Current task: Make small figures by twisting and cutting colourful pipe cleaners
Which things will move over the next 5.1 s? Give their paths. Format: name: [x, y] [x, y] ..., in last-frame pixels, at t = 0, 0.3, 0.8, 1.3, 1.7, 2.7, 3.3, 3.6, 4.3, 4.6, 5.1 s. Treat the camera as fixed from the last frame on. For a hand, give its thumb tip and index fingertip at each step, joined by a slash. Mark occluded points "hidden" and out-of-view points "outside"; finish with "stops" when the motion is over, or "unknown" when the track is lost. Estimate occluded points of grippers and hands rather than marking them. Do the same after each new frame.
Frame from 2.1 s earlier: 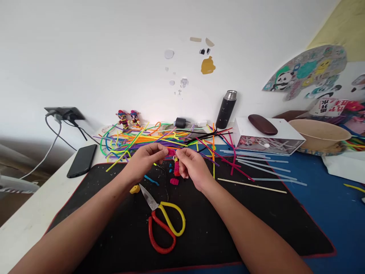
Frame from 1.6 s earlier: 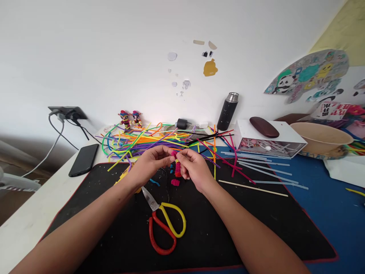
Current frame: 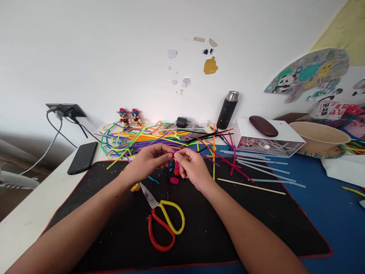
small coiled magenta pipe cleaner piece: [173, 154] [169, 150] [164, 148] [164, 150] [165, 150] [154, 139] [152, 137] [157, 143] [169, 149] stops
long magenta pipe cleaner: [237, 169] [237, 169] hidden hidden hidden [170, 182] [168, 181] [167, 194] [190, 203] stops
left hand: [175, 155]/[173, 155] [172, 150]/[169, 151] [166, 148]/[164, 150] [166, 149]/[165, 151] [167, 151]/[166, 151] [152, 138]/[156, 134] [152, 136]/[152, 139] [156, 143]/[157, 146] [169, 149]/[169, 148] [168, 148]/[167, 147] [169, 149]/[166, 145]
right hand: [173, 152]/[176, 159] [178, 147]/[180, 154] [213, 141]/[214, 147] [219, 149]/[220, 150] [211, 150]/[212, 152] [162, 155]/[169, 161] [159, 157]/[166, 163] [156, 152]/[159, 157] [169, 152]/[169, 158] [168, 154]/[168, 158] [165, 157]/[165, 162]

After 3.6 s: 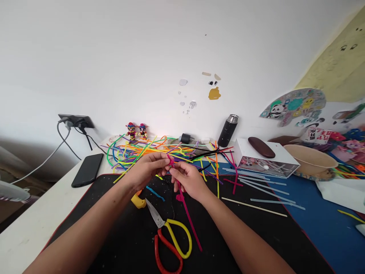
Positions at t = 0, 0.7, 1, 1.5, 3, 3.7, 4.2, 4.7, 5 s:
small coiled magenta pipe cleaner piece: [171, 161] [181, 166] [180, 166] [179, 166] [176, 171] [182, 173] [175, 172] [178, 179] [179, 173]
long magenta pipe cleaner: [187, 212] [206, 221] [205, 221] [205, 221] [210, 220] [215, 207] [182, 175] [184, 178] [217, 211]
left hand: [172, 161]/[170, 163] [182, 167]/[181, 165] [182, 166]/[179, 165] [182, 167]/[178, 163] [177, 170]/[175, 170] [186, 174]/[179, 173] [180, 167]/[175, 167] [181, 181]/[177, 178] [182, 174]/[175, 172]
right hand: [170, 169]/[171, 173] [180, 170]/[179, 175] [179, 171]/[178, 174] [176, 174]/[175, 178] [176, 177]/[177, 183] [182, 169]/[181, 177] [177, 176]/[176, 182] [180, 174]/[179, 178] [181, 170]/[179, 180]

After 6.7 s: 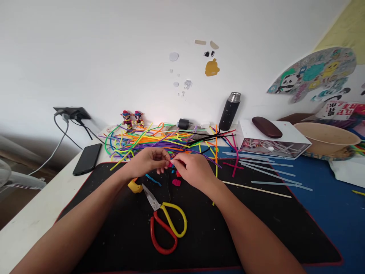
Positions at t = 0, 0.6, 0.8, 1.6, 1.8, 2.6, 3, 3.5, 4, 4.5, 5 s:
small coiled magenta pipe cleaner piece: [170, 164] [169, 153] [171, 154] [167, 151] [166, 151] [172, 158] [171, 156] [170, 155] [169, 155] [161, 152] [160, 151]
long magenta pipe cleaner: [172, 162] [172, 156] [171, 158] [202, 191] [204, 197] [203, 192] [202, 189] [203, 191] [204, 191] [168, 156] [167, 155]
left hand: [173, 165]/[170, 164] [168, 153]/[165, 152] [171, 155]/[168, 152] [169, 152]/[164, 150] [167, 151]/[164, 150] [174, 160]/[169, 157] [171, 156]/[168, 153] [170, 152]/[169, 156] [171, 156]/[166, 156] [164, 150]/[159, 151] [163, 151]/[158, 151]
right hand: [173, 160]/[174, 166] [170, 159]/[172, 169] [168, 162]/[169, 170] [174, 155]/[172, 160] [173, 156]/[172, 161] [175, 154]/[173, 158] [177, 151]/[176, 155] [177, 153]/[175, 156] [178, 153]/[176, 157] [175, 159]/[172, 161] [172, 160]/[172, 161]

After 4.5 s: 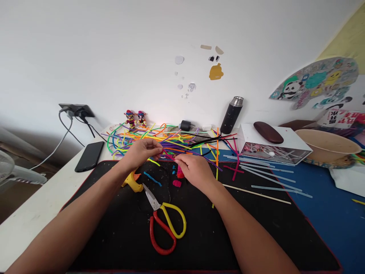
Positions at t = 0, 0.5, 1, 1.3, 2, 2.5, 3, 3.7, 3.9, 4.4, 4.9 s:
small coiled magenta pipe cleaner piece: [163, 152] [163, 152] [170, 157] [163, 149] [171, 156] [173, 158] [175, 161] [174, 158] [174, 158] [167, 154] [168, 155]
left hand: [166, 151]/[161, 151] [166, 152]/[160, 151] [172, 157]/[167, 156] [166, 150]/[162, 148] [169, 156]/[171, 158] [173, 159]/[171, 162] [178, 165]/[172, 166] [175, 162]/[171, 165] [176, 163]/[171, 165] [169, 151]/[170, 155] [169, 157]/[167, 156]

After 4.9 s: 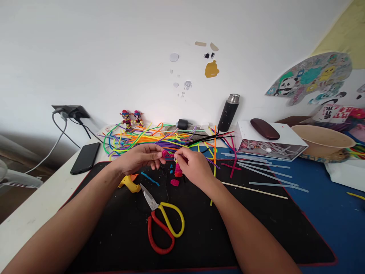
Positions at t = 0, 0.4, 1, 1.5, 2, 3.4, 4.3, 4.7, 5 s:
small coiled magenta pipe cleaner piece: [165, 154] [165, 154] [166, 156] [167, 157] [167, 156] [169, 161] [168, 158] [167, 160] [168, 161]
long magenta pipe cleaner: [171, 156] [171, 156] [171, 157] [171, 158] [168, 160] [208, 200] [196, 197] [194, 197] [170, 160]
left hand: [165, 156]/[163, 156] [166, 155]/[163, 155] [166, 157]/[164, 157] [169, 158]/[166, 158] [169, 155]/[166, 156] [171, 162]/[169, 161] [172, 156]/[168, 156] [168, 156]/[165, 157] [168, 163]/[167, 163]
right hand: [176, 155]/[175, 158] [176, 156]/[175, 158] [176, 157]/[174, 159] [173, 160]/[173, 163] [169, 164]/[168, 165] [173, 159]/[171, 165] [168, 166]/[168, 168] [169, 168]/[168, 170] [173, 160]/[171, 163]

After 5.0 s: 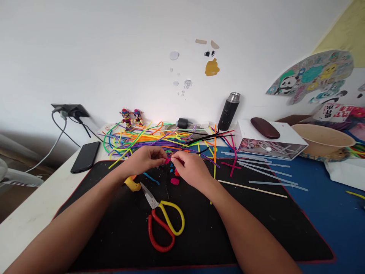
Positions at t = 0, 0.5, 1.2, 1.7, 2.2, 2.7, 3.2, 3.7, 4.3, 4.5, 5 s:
small coiled magenta pipe cleaner piece: [168, 161] [171, 161] [170, 155] [170, 156] [172, 158] [174, 159] [168, 151] [168, 153] [169, 153] [168, 156] [169, 153]
long magenta pipe cleaner: [171, 159] [200, 188] [171, 159] [170, 159] [173, 157] [176, 156] [168, 157] [160, 174] [170, 172] [168, 179] [158, 175]
left hand: [168, 162]/[167, 162] [174, 164]/[170, 162] [170, 155]/[168, 155] [167, 155]/[169, 156] [169, 160]/[169, 162] [173, 161]/[170, 161] [167, 150]/[164, 150] [169, 153]/[165, 152] [168, 155]/[166, 155] [168, 159]/[167, 158] [175, 161]/[173, 155]
right hand: [173, 159]/[171, 162] [174, 156]/[171, 160] [169, 161]/[171, 169] [171, 161]/[173, 167] [175, 157]/[175, 162] [175, 152]/[175, 160] [166, 162]/[166, 170] [162, 169]/[168, 179] [172, 152]/[173, 159] [169, 159]/[170, 160] [170, 153]/[174, 157]

